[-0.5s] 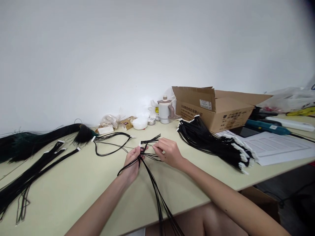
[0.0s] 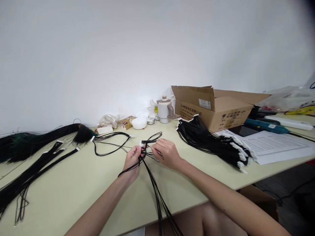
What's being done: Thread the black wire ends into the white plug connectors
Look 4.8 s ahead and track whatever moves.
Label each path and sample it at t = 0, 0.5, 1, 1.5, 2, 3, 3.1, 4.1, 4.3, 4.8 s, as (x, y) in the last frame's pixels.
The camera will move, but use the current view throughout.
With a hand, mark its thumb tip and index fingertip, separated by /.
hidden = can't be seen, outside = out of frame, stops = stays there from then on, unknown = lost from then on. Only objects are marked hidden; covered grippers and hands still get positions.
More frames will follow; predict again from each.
right hand: (153, 148)/(155, 152) (153, 148)/(154, 151) (150, 148)/(152, 147) (150, 148)/(150, 149) (152, 154)/(148, 153) stops

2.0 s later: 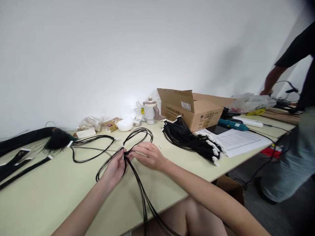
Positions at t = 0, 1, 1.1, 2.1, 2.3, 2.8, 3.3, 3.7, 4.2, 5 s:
left hand: (125, 151)/(127, 150) (130, 151)/(132, 153) (130, 151)/(132, 154) (130, 151)/(131, 153) (129, 151)/(131, 153) (129, 150)/(131, 152) (129, 151)/(131, 153) (130, 151)/(133, 153) (128, 150)/(131, 152) (126, 150)/(128, 152)
right hand: (137, 157)/(132, 156) (134, 158)/(133, 158) (134, 159)/(133, 159) (135, 160)/(133, 158) (135, 159)/(133, 158) (135, 158)/(132, 157) (134, 156)/(133, 155) (134, 156)/(133, 155) (137, 158)/(135, 160) (153, 132)/(150, 134)

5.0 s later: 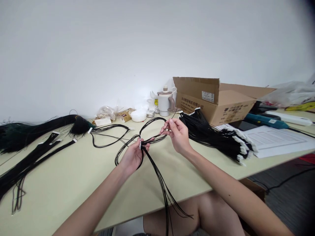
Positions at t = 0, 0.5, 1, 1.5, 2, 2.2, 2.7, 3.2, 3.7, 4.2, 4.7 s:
black wire harness with white connectors: (143, 146) (140, 143) (141, 143) (137, 142) (138, 143) (139, 143) (137, 142) (134, 142) (138, 144) stops
left hand: (141, 139)/(143, 141) (139, 138)/(141, 139) (138, 140)/(145, 137) (134, 139)/(142, 132) (135, 140)/(142, 134) (136, 139)/(141, 136) (136, 137)/(140, 137) (133, 138)/(134, 139) (137, 140)/(138, 140) (135, 137)/(136, 140) (137, 139)/(138, 140)
right hand: (170, 121)/(167, 124) (169, 122)/(166, 125) (175, 119)/(171, 121) (178, 125)/(174, 129) (176, 130)/(173, 134) (172, 134)/(168, 136) (169, 137)/(168, 139) (177, 130)/(173, 133) (158, 134)/(155, 136) (159, 133)/(155, 133) (164, 128)/(162, 126)

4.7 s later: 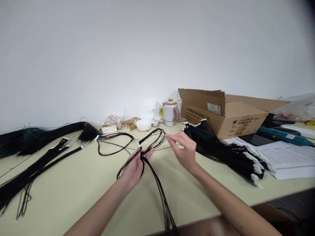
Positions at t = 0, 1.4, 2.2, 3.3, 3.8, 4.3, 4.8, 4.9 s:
black wire harness with white connectors: (142, 155) (150, 158) (150, 159) (147, 161) (145, 159) (145, 158) stops
left hand: (142, 149)/(143, 151) (150, 151)/(153, 155) (150, 153)/(154, 154) (148, 153)/(150, 154) (147, 151)/(149, 152) (146, 152)/(147, 152) (146, 149)/(149, 150) (146, 149)/(149, 150)
right hand: (169, 140)/(167, 137) (159, 150)/(159, 151) (158, 150)/(155, 150) (153, 163)/(149, 163) (160, 148)/(155, 148) (175, 136)/(171, 131) (160, 152)/(161, 155) (160, 152)/(161, 155)

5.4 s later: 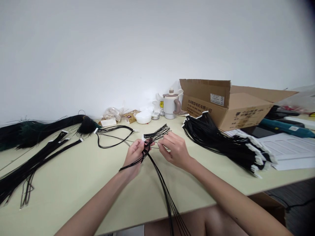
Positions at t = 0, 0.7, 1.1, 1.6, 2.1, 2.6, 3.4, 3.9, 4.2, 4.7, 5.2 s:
left hand: (147, 141)/(147, 145) (149, 143)/(151, 146) (152, 145)/(152, 152) (145, 141)/(147, 143) (141, 140)/(142, 141) (141, 140)/(142, 142) (142, 141)/(143, 142) (145, 141)/(146, 143) stops
right hand: (160, 145)/(160, 147) (159, 144)/(158, 147) (157, 146)/(158, 149) (158, 146)/(153, 143) (159, 144)/(155, 144) (159, 144)/(154, 143) (160, 140)/(155, 142) (170, 134)/(166, 132) (161, 143)/(159, 143) stops

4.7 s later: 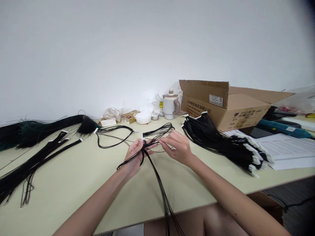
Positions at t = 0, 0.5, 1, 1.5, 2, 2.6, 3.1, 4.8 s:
black wire harness with white connectors: (143, 148) (144, 148) (144, 149) (150, 152) (150, 154) (147, 152) (146, 152) (141, 149)
left hand: (145, 140)/(148, 143) (144, 140)/(148, 143) (145, 140)/(148, 143) (151, 145)/(154, 149) (151, 146)/(155, 149) (147, 146)/(147, 145) (147, 147)/(148, 145) (144, 143)/(144, 144)
right hand: (162, 143)/(160, 142) (162, 142)/(160, 141) (162, 142)/(161, 141) (158, 145)/(157, 147) (158, 145)/(156, 146) (152, 155)/(150, 156) (152, 157)/(146, 157) (180, 122)/(176, 119)

